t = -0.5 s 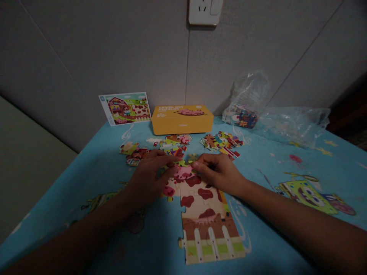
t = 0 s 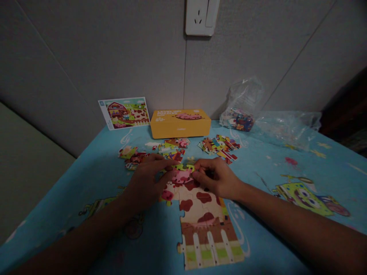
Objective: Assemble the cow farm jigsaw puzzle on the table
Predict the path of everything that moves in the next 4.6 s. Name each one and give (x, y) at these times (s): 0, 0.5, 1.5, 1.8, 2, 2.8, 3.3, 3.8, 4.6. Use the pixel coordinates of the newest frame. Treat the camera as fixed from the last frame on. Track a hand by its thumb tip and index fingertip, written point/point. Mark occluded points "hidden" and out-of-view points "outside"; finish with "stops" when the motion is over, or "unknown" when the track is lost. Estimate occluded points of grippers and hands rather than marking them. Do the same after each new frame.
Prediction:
pink and green pig puzzle piece: (182, 175) (180, 183) (200, 147) (202, 147) (202, 147) hidden hidden hidden hidden
pink and brown pig puzzle piece: (181, 143) (181, 143) (181, 143) (181, 143) (181, 143) (181, 143) (181, 143) (185, 149) (190, 153)
left hand: (172, 171)/(178, 164) (174, 172)/(184, 169) (150, 156)/(147, 149) (155, 161)/(150, 151) (155, 162)/(155, 152) (165, 164)/(167, 153) (169, 171)/(170, 158) (164, 165)/(163, 154) (168, 165)/(170, 149)
right hand: (192, 176)/(197, 181) (188, 185)/(190, 186) (208, 148)/(211, 155) (208, 150)/(215, 156) (205, 151)/(212, 157) (192, 160)/(186, 150) (191, 158)/(188, 153) (189, 156)/(191, 154) (190, 164)/(190, 144)

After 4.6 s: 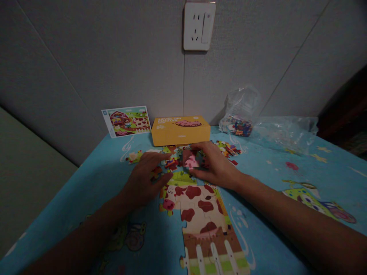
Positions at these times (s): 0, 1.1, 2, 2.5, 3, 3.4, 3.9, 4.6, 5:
pink and brown pig puzzle piece: (190, 160) (179, 176) (170, 215) (171, 209) (173, 202) (175, 188) (176, 183) (176, 183) (176, 195)
left hand: (169, 172)/(172, 157) (177, 185)/(176, 173) (172, 192)/(162, 204) (171, 192)/(157, 201) (172, 188)/(164, 199) (170, 181)/(167, 188) (171, 179)/(168, 187) (170, 181)/(172, 185) (173, 191)/(170, 194)
right hand: (191, 171)/(190, 151) (190, 181)/(191, 179) (182, 223)/(185, 221) (181, 217)/(186, 213) (187, 203)/(188, 205) (187, 192)/(190, 194) (188, 188)/(190, 187) (188, 187)/(189, 185) (192, 180)/(205, 191)

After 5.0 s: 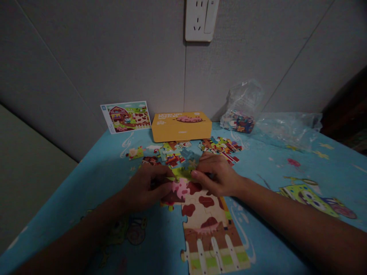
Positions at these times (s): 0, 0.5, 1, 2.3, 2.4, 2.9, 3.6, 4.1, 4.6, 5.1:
pink and green pig puzzle piece: (209, 160) (209, 160) (209, 160) (209, 160) (207, 147) stops
pink and brown pig puzzle piece: (177, 190) (174, 211) (174, 225) (158, 152) stops
white fence puzzle piece: hidden hidden hidden hidden hidden hidden (138, 156) (163, 167) (173, 167) (178, 211)
assembled cow puzzle section: (204, 213) (204, 213) (204, 213) (204, 213) (204, 213) (204, 213) (204, 213) (194, 192) (203, 202) (202, 201)
left hand: (174, 187)/(171, 190) (171, 199)/(162, 210) (172, 211)/(165, 219) (154, 162)/(151, 151) (154, 163)/(152, 151) (138, 150)/(139, 144) (144, 158)/(141, 156) (168, 158)/(160, 162) (171, 167)/(161, 167) (175, 213)/(179, 189)
right hand: (193, 176)/(205, 187) (192, 171)/(205, 182) (189, 185)/(195, 192) (209, 151)/(214, 151) (211, 146)/(215, 146) (211, 144)/(215, 136) (213, 140)/(215, 135) (199, 269)/(175, 245) (183, 201)/(191, 197) (186, 191)/(204, 195)

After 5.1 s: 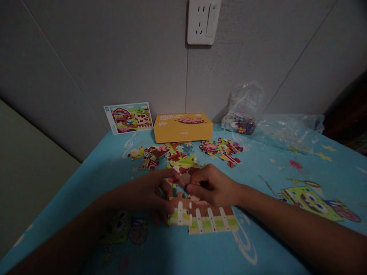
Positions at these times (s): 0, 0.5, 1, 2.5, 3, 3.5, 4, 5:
pink and green pig puzzle piece: (209, 147) (209, 147) (209, 147) (209, 147) (208, 147) (213, 148) (189, 168) (198, 158)
white fence puzzle piece: (180, 212) (174, 225) (175, 222) (177, 226) (177, 224) (175, 221) stops
bunch of loose puzzle pieces: (211, 148) (211, 148) (211, 148) (211, 148) (210, 149) (211, 151) (184, 175) (189, 169)
left hand: (177, 213)/(181, 190) (178, 217)/(170, 210) (179, 214)/(168, 207) (179, 218)/(178, 227) (182, 215)/(181, 223) (181, 175)/(178, 173) (185, 184)/(184, 163) (185, 180)/(180, 172)
right hand: (188, 191)/(205, 196) (187, 186)/(205, 193) (187, 186)/(204, 193) (193, 223)/(191, 229) (207, 151)/(211, 141) (208, 153)/(212, 147) (184, 176)/(184, 168) (191, 162)/(198, 164)

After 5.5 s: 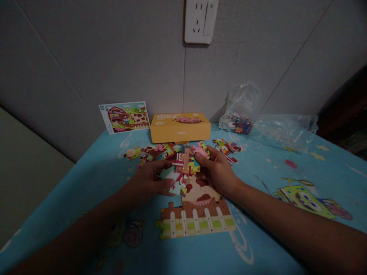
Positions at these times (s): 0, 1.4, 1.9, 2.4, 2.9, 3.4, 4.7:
pink and green pig puzzle piece: (200, 151) (195, 156) (228, 132) (215, 141) (208, 144) hidden hidden
bunch of loose puzzle pieces: (191, 160) (189, 164) (221, 136) (216, 140) (211, 143) (214, 143) (214, 143)
green and brown puzzle piece: (173, 181) (178, 185) (171, 174) (168, 165) (169, 167) (181, 167) (202, 144)
left hand: (180, 184)/(177, 170) (179, 182)/(175, 173) (173, 173)/(172, 164) (166, 166)/(167, 158) (164, 164)/(170, 154) (171, 178)/(178, 170) (152, 159)/(152, 147)
right hand: (193, 155)/(197, 155) (189, 159)/(195, 158) (221, 134)/(225, 132) (218, 142)/(215, 128) (213, 145)/(214, 132) (193, 165)/(193, 164) (205, 148)/(205, 142)

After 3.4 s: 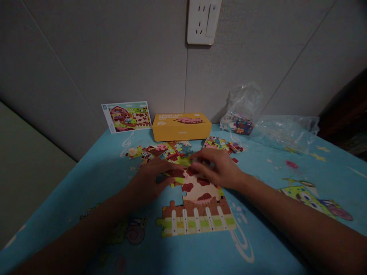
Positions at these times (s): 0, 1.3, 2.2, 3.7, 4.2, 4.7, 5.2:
pink and brown pig puzzle piece: (159, 150) (158, 151) (172, 158) (178, 171) (178, 171) (179, 172) (179, 169)
green and brown puzzle piece: (182, 166) (203, 144) stops
left hand: (173, 177)/(179, 169) (154, 158)/(154, 146) (165, 166)/(170, 149) (169, 178)/(179, 161) (170, 177)/(178, 159) (172, 181)/(179, 161) (169, 172)/(174, 166)
right hand: (194, 164)/(194, 163) (206, 148)/(206, 142) (190, 169)/(186, 156) (191, 174)/(189, 177) (191, 175)/(191, 177) (192, 175)/(193, 177) (190, 172)/(196, 181)

